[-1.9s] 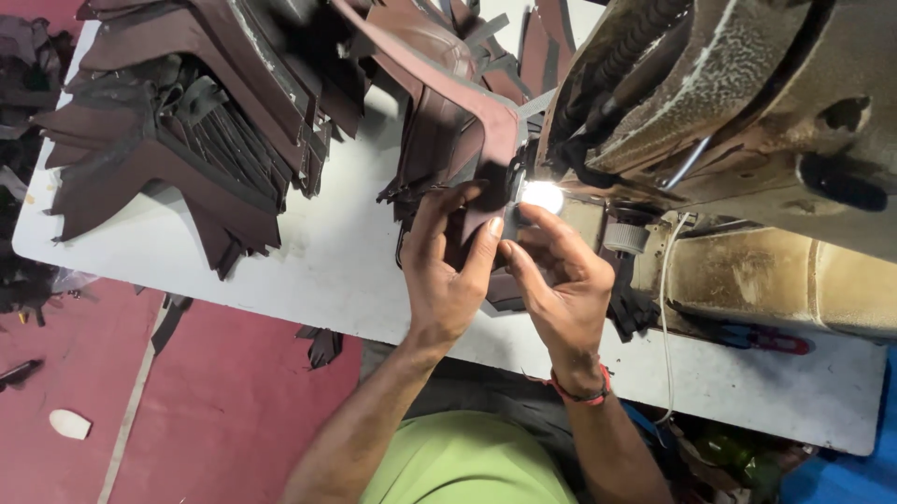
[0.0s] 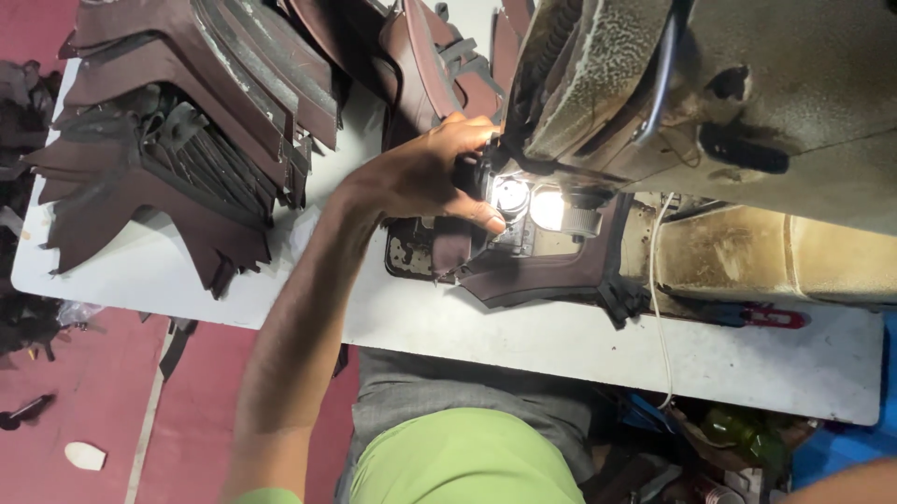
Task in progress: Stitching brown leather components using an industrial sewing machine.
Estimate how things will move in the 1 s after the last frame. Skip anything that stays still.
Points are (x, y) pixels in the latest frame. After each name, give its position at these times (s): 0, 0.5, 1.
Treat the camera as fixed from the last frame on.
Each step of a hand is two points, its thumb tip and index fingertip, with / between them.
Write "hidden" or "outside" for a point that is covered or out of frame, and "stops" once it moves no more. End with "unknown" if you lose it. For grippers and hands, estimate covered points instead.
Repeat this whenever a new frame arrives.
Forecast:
left hand: (497, 236)/(509, 139) (500, 230)/(509, 139) (511, 213)/(493, 175)

